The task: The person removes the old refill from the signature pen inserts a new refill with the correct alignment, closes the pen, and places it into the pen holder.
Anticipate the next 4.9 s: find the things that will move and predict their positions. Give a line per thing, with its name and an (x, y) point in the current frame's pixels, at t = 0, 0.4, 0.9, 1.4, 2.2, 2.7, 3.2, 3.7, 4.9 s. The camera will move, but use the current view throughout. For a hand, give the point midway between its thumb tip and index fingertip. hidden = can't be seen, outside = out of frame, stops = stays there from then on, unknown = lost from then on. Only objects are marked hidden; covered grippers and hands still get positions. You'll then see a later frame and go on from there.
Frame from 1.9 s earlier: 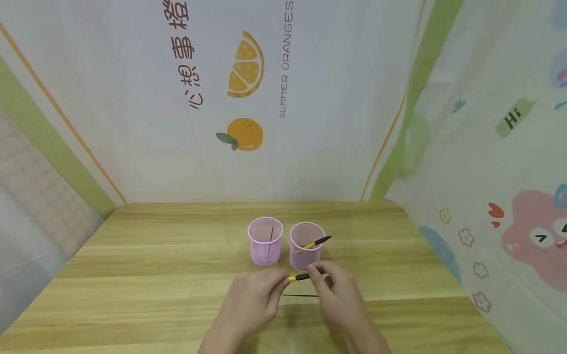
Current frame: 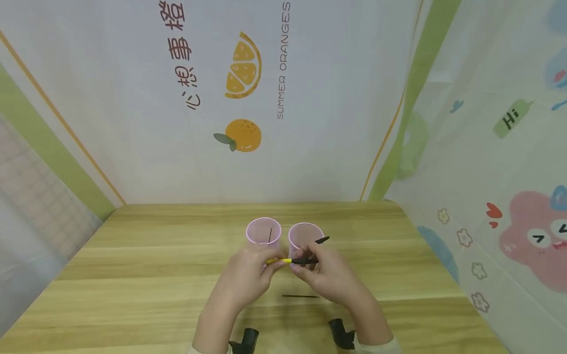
yellow pen barrel: (277, 261) (277, 268) (276, 272) (266, 276) (259, 271) (258, 284) (265, 300) (262, 307) (264, 309)
black pen grip section: (305, 262) (308, 269) (306, 273) (314, 278) (319, 277) (320, 294) (320, 300) (321, 300) (327, 294)
thin black pen refill: hidden hidden hidden (291, 277) (294, 276) (295, 299) (296, 304) stops
left hand: (281, 265) (282, 272) (278, 275) (270, 278) (258, 274) (262, 289) (263, 306) (257, 313) (257, 306)
right hand: (289, 266) (288, 274) (289, 281) (295, 283) (301, 284) (301, 303) (302, 309) (308, 308) (314, 299)

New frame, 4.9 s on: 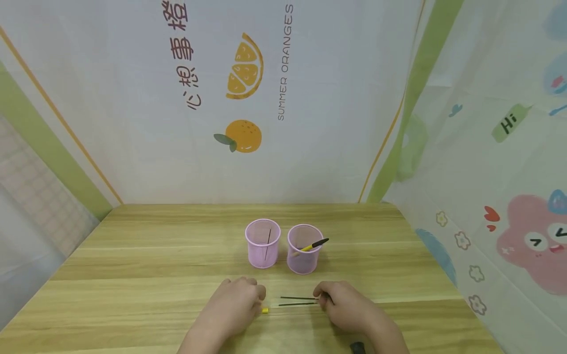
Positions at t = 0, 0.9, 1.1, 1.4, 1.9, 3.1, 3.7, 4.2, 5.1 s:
yellow pen barrel: (263, 311) (252, 312) stops
black pen grip section: (326, 296) (319, 291) (317, 291) (314, 290) (313, 290) (317, 293) (318, 293) (318, 293) (318, 298)
thin black pen refill: (268, 244) (268, 244) (268, 244) (268, 244) (268, 244) hidden hidden hidden (282, 241)
pink mesh pen holder: (263, 244) (263, 244) (263, 244) (263, 244) (263, 244) (263, 244) (263, 244) (263, 244) (274, 267)
left hand: (256, 307) (264, 251) (260, 242) (260, 237) (264, 235) (264, 241) (265, 241) (265, 242) (278, 241)
right hand: (313, 301) (307, 299) (305, 300) (304, 296) (302, 297) (303, 299) (305, 298) (304, 298) (302, 303)

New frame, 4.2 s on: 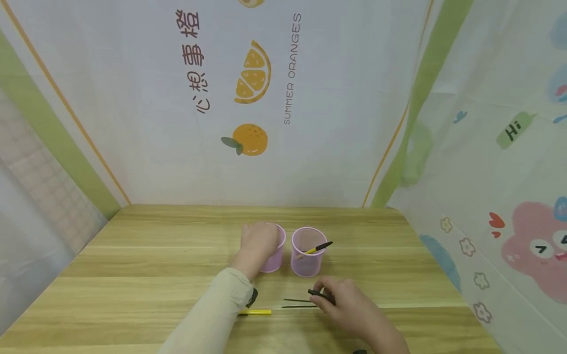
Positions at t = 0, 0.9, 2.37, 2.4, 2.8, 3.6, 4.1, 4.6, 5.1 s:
black pen grip section: (322, 295) (321, 300) (309, 299) (312, 302) (301, 311) (310, 292) (310, 295) (314, 298) (311, 300)
thin black pen refill: hidden (289, 238) (301, 279) (302, 280) (303, 291) (286, 287) (284, 300) (287, 298) (288, 302)
pink mesh pen holder: (274, 251) (279, 267) (271, 255) stops
left hand: (269, 244) (283, 242) (289, 285) (289, 286) (291, 296) (286, 282) (288, 291) (285, 291) (290, 295)
right hand: (307, 299) (306, 305) (294, 302) (293, 304) (287, 314) (302, 293) (297, 296) (298, 299) (294, 301)

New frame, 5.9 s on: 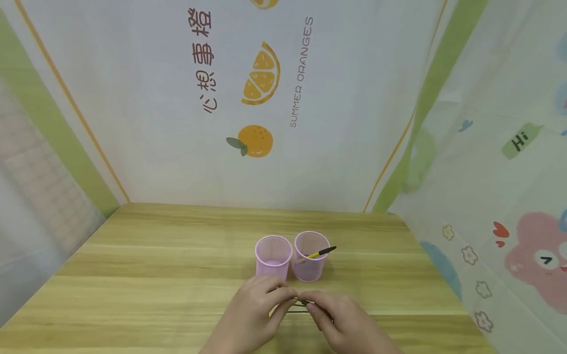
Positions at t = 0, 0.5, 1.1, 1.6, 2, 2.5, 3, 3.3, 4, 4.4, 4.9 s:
black pen grip section: (313, 306) (315, 305) (316, 315) (316, 338) (318, 334) (332, 322) (335, 317) stops
thin black pen refill: (297, 300) (295, 297) (299, 307) (297, 324) (301, 321) (303, 308) (307, 302) stops
left hand: (292, 301) (294, 300) (296, 309) (297, 325) (305, 324) (280, 284) (263, 274) (270, 261) (259, 315) (250, 323) (255, 322)
right hand: (296, 305) (299, 307) (297, 317) (297, 335) (299, 330) (309, 318) (314, 313) stops

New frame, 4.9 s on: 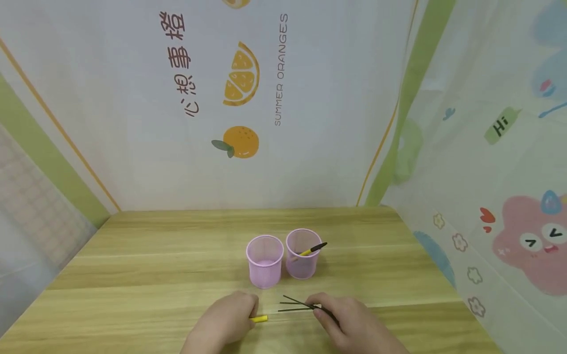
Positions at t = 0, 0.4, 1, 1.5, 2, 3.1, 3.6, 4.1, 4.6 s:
yellow pen barrel: (259, 320) (260, 311) (261, 306) (262, 310) (278, 319) (269, 305) (279, 310) (275, 310) (283, 314)
black pen grip section: (326, 312) (326, 313) (327, 314) (328, 313) (318, 318) (327, 301) (317, 307) (314, 311) (316, 305)
thin black pen refill: (298, 302) (298, 303) (295, 308) (297, 308) (299, 317) (299, 303) (302, 307) hidden hidden
left hand: (247, 324) (250, 316) (254, 313) (256, 317) (273, 323) (266, 307) (276, 311) (275, 313) (283, 316)
right hand: (305, 310) (305, 313) (306, 314) (307, 314) (299, 321) (313, 304) (301, 309) (309, 310) (313, 306)

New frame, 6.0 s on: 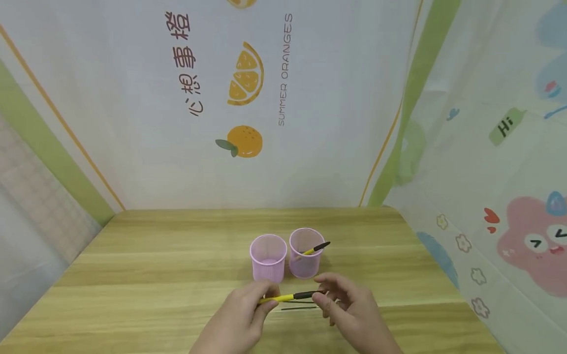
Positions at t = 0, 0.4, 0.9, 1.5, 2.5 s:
yellow pen barrel: (276, 299) (278, 302) (275, 297) (278, 299) (289, 292)
left hand: (274, 303) (275, 306) (274, 301) (277, 304) (280, 293)
right hand: (311, 293) (316, 307) (312, 296) (316, 302) (320, 303)

